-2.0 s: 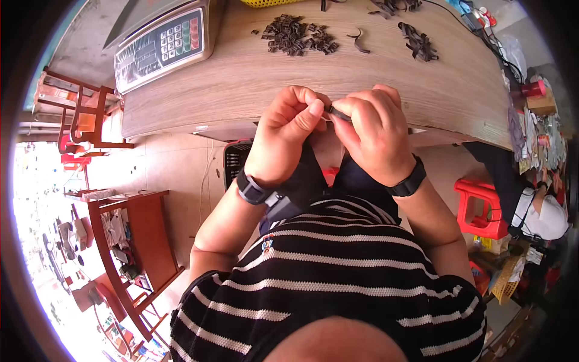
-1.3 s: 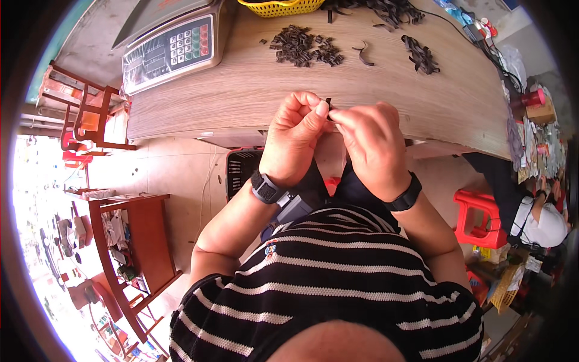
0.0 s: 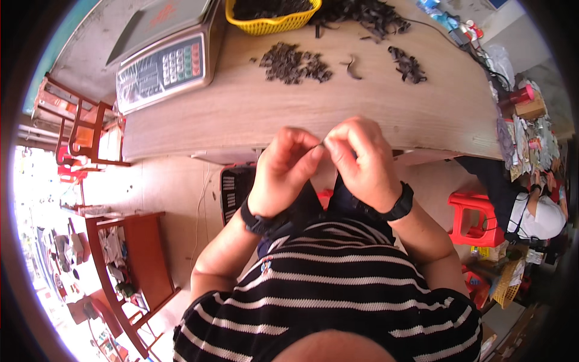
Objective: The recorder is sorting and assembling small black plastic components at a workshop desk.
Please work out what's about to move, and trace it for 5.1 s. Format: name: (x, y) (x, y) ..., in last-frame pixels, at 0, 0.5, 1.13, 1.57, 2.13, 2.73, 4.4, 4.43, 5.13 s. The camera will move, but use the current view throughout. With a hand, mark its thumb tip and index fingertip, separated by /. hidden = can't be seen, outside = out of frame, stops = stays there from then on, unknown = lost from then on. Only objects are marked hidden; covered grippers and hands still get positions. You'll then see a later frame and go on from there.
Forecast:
black ribbon strip: (352, 72) (346, 71) (356, 115) (354, 118) (344, 121) (335, 119) (343, 133) (343, 133) (336, 134)
small black plastic buckle: hidden hidden hidden hidden (313, 118) (330, 117) (333, 127) (333, 128) (327, 132)
left hand: (317, 155)/(315, 144) (236, 185)/(237, 179) (287, 132)/(289, 102) (309, 141)/(307, 107) (307, 126)/(307, 121) (323, 126)/(324, 110) (318, 123)/(326, 122) (318, 123)/(327, 122) (317, 131)/(322, 125)
right hand: (331, 142)/(337, 142) (351, 95)/(349, 80) (359, 128)/(357, 106) (355, 129)/(355, 109) (346, 131)/(348, 126) (335, 125)/(335, 126) (336, 134)/(341, 121) (336, 134)/(341, 121) (326, 141)/(336, 130)

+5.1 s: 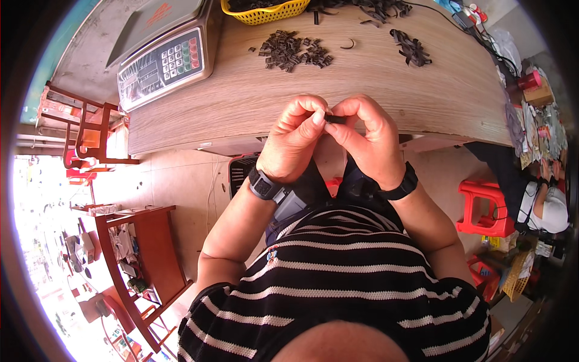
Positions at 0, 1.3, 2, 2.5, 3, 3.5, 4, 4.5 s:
black ribbon strip: (336, 119) (344, 124) (330, 107) (331, 116) (325, 114) (316, 134) hidden hidden
black ribbon strip: (350, 46) (350, 46) (350, 46) (350, 46) (350, 46) (350, 46) (342, 69) (339, 106)
left hand: (317, 116)/(321, 110) (329, 120)/(322, 110) (306, 109)/(307, 104) (323, 125)/(324, 117) (317, 122)/(318, 115) (308, 142)/(307, 138) (242, 178)/(243, 175) (298, 100)/(288, 72)
right hand: (327, 127)/(336, 115) (336, 130)/(346, 121) (342, 127)/(344, 116) (340, 119)/(336, 107) (347, 122)/(343, 106) (338, 113)/(340, 109) (357, 84)/(353, 69) (348, 140)/(348, 109)

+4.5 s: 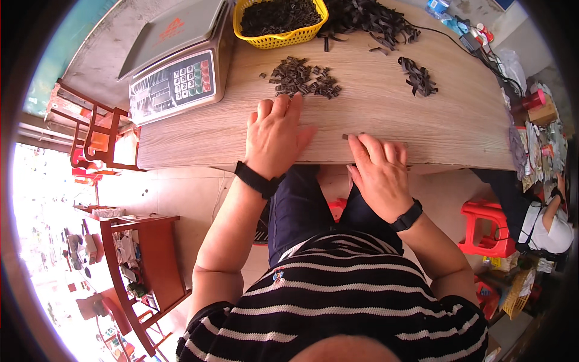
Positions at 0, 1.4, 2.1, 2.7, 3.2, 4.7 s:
black ribbon strip: (346, 137) (339, 155) (338, 158) (347, 156) (343, 152) (351, 161)
left hand: (307, 129)/(298, 101) (325, 159)/(335, 145) (333, 163)/(342, 149) (332, 148)/(335, 127) (321, 149)/(328, 133) (343, 161)/(338, 150)
right hand: (353, 169)/(354, 139) (341, 153)/(342, 155) (339, 158)/(349, 146) (339, 160)/(347, 146) (341, 159)/(352, 147) (349, 162)/(353, 155)

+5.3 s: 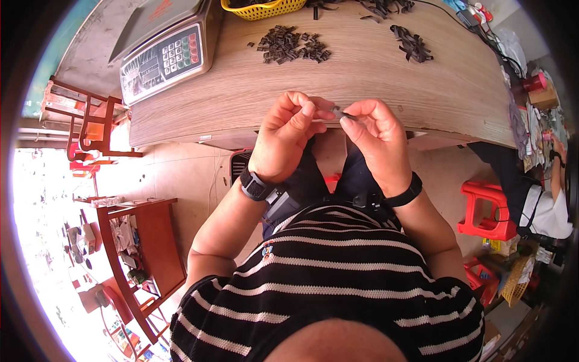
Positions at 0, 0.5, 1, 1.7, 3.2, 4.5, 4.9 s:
black ribbon strip: (342, 113) (332, 111) (325, 116) (328, 123) hidden hidden hidden
small black plastic buckle: (337, 110) (332, 113) (326, 116) hidden hidden hidden hidden
left hand: (307, 107)/(311, 103) (324, 119)/(323, 114) (319, 125)/(319, 114) (325, 132)/(325, 124) (247, 164)/(251, 150) (238, 209)/(289, 228) outside
right hand: (340, 125)/(347, 116) (343, 130)/(344, 122) (354, 119)/(353, 102) (336, 124)/(342, 119) (391, 230)/(394, 221) unknown

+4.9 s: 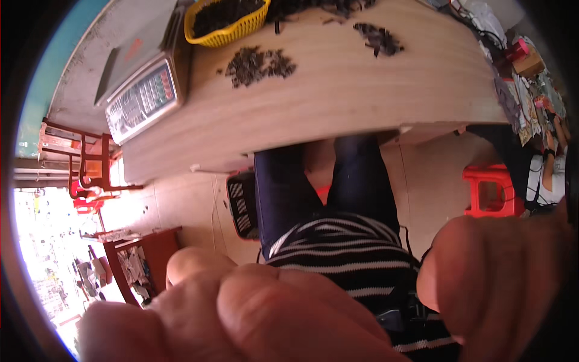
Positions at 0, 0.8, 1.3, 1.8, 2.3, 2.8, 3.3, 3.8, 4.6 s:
crumpled white tissue: hidden hidden hidden hidden (413, 328) (192, 73) (196, 68) (199, 64) (199, 64)
left hand: outside (445, 266)/(405, 269) (383, 179)/(341, 209) (407, 239)/(392, 309) (400, 250)/(369, 278) (193, 89)/(190, 77) (210, 83)/(207, 69) (257, 129)/(256, 104) (266, 138)/(268, 108)
right hand: (477, 269)/(515, 314) (438, 230)/(453, 252) (376, 197)/(389, 223) (438, 262)/(441, 281) (409, 238)/(422, 262) (331, 161)/(319, 125) (353, 158)/(338, 134) (383, 109)/(381, 87) (364, 118)/(357, 92)

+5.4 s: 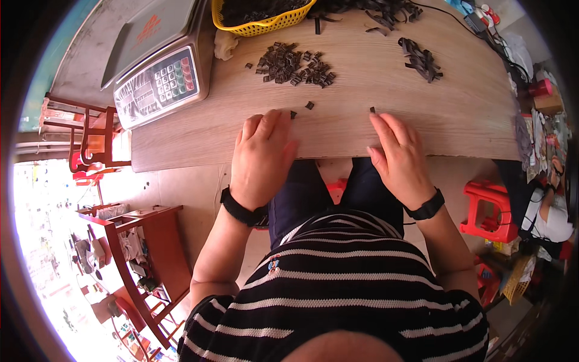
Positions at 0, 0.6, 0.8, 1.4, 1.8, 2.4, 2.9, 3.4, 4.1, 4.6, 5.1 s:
black ribbon strip: (373, 111) (361, 155) (365, 145) (349, 123) (347, 116) (338, 121) (340, 130) (336, 138) (337, 139) (336, 133) (339, 150)
small black plastic buckle: (293, 115) (310, 139) (314, 145) (342, 122) (343, 116) (339, 121) (335, 130) (339, 138) (326, 138) (337, 133) (331, 151)
left hand: (291, 145)/(289, 114) (299, 165)/(304, 157) (308, 156)/(310, 151) (332, 124)/(334, 122) (338, 123)/(338, 113) (338, 131)/(335, 117) (331, 139)/(325, 126) (329, 145)/(333, 132) (314, 134)/(317, 115) (310, 136)/(316, 117) (324, 154)/(326, 149)
right hand: (371, 150)/(376, 118) (369, 162)/(368, 157) (373, 154)/(374, 149) (358, 127)/(354, 121) (348, 123)/(347, 120) (350, 121)/(343, 121) (356, 134)/(352, 124) (351, 142)/(346, 131) (332, 149)/(337, 137) (338, 144)/(344, 131) (337, 157)/(343, 145)

